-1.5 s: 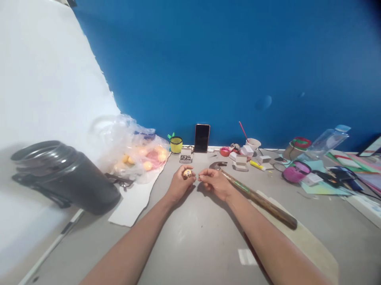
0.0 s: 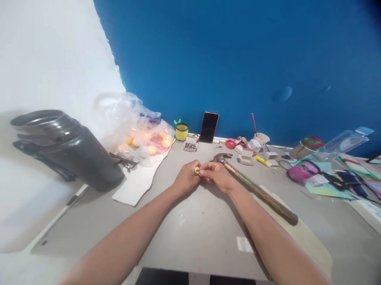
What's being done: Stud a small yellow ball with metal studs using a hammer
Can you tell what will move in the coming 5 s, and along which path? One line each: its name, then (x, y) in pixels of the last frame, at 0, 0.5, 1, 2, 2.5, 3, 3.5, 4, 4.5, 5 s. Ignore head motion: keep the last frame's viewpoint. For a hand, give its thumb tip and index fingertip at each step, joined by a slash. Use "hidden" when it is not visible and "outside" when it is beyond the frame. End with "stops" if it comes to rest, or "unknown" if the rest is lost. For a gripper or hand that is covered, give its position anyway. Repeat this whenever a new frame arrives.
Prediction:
small yellow ball with metal studs: (197, 170) (198, 171) (197, 170) (198, 169) (196, 163) (201, 164) (200, 163) (201, 161) (202, 162) (204, 164)
left hand: (202, 173)/(196, 174) (199, 174)/(197, 176) (200, 175)/(197, 175) (202, 164)/(202, 163) (193, 156)/(201, 157) (203, 162)/(205, 160) (205, 166)/(201, 156) (202, 161)/(202, 159) (203, 163)/(203, 161) (203, 162)/(202, 163)
right hand: (198, 173)/(200, 173) (197, 173)/(201, 174) (198, 172)/(200, 173) (208, 160)/(209, 167) (199, 170)/(202, 162) (203, 170)/(199, 162) (203, 169)/(199, 160) (202, 168)/(201, 156) (202, 168)/(199, 159) (201, 170)/(197, 160)

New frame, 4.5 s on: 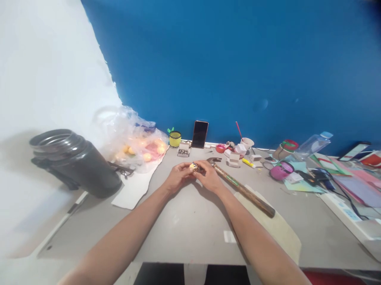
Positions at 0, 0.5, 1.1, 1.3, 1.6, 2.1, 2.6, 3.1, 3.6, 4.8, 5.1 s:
small yellow ball with metal studs: (194, 167) (196, 169) (195, 168) (194, 168) (190, 166) (180, 163) stops
left hand: (194, 168)/(195, 166) (194, 167)/(194, 168) (192, 166)/(195, 163) (193, 167)/(196, 163) (188, 163)/(189, 160) (181, 161)/(181, 158) (181, 159)/(180, 158) (181, 158)/(179, 158) (182, 158)/(179, 158) (178, 156)/(178, 157) (178, 157)/(180, 156)
right hand: (194, 172)/(191, 164) (193, 174)/(190, 165) (193, 173)/(193, 165) (193, 172)/(191, 164) (196, 169)/(195, 162) (188, 153)/(187, 155) (181, 154)/(181, 150) (181, 153)/(181, 148) (181, 151)/(181, 147) (183, 149)/(182, 148) (185, 154)/(186, 152)

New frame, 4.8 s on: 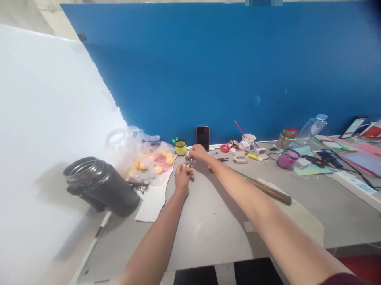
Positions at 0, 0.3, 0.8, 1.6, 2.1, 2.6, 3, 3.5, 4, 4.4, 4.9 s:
small yellow ball with metal studs: (189, 169) (190, 168) (200, 174) (200, 175) (200, 176) stops
left hand: (188, 162)/(188, 163) (189, 164)/(190, 162) (199, 166)/(203, 168) (199, 166)/(203, 175) stops
right hand: (191, 155)/(190, 154) (195, 159)/(194, 158) (205, 174)/(205, 173) (204, 176)/(205, 176) (203, 177)/(204, 177) (201, 178)/(203, 178) (201, 178)/(205, 178) (199, 176)/(205, 178) (202, 172)/(206, 176) (234, 153)/(232, 149) (245, 154)/(241, 151)

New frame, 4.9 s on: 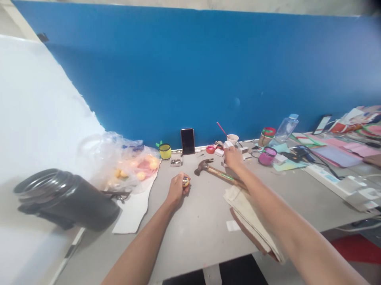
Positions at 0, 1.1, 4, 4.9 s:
small yellow ball with metal studs: (186, 182) (186, 182) (187, 182) (179, 176)
left hand: (184, 171)/(189, 180) (184, 171)/(189, 180) (187, 171)/(191, 181) (174, 165)/(182, 173)
right hand: (229, 155)/(226, 152) (225, 145)/(228, 142) (222, 155)/(219, 156) (179, 160)/(180, 160)

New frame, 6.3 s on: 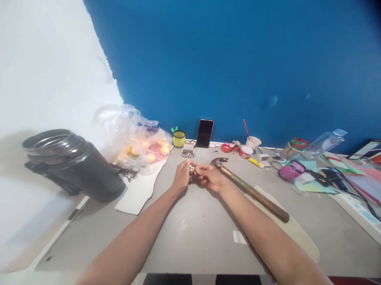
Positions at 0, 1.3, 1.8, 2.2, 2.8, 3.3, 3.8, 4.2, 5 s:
small yellow ball with metal studs: (192, 169) (193, 172) (191, 171) (189, 168) (193, 163) (185, 161) stops
left hand: (191, 157)/(195, 167) (192, 161)/(196, 170) (193, 159)/(195, 170) (187, 158)/(194, 163) (194, 164)/(195, 158) (188, 160)/(186, 156) stops
right hand: (195, 171)/(197, 172) (191, 173)/(194, 173) (190, 171)/(194, 174) (198, 166)/(199, 169) (204, 160)/(206, 163) (192, 177)/(193, 179) (184, 152)/(184, 150) (183, 153)/(183, 150) (186, 151)/(185, 150)

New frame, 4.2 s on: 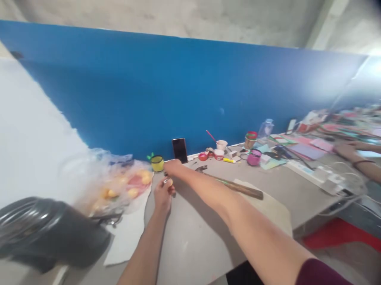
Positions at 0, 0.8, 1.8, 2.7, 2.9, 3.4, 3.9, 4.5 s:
small yellow ball with metal studs: (167, 183) (168, 182) (179, 184) (180, 186) stops
left hand: (172, 180)/(168, 179) (172, 181)/(169, 178) (179, 182)/(179, 177) (181, 182)/(181, 180) stops
right hand: (166, 176)/(165, 173) (168, 174)/(167, 173) (185, 184)/(185, 184) (183, 185)/(184, 185) (182, 186)/(184, 186) (179, 187)/(183, 186) (182, 183)/(185, 185) (184, 180)/(187, 184)

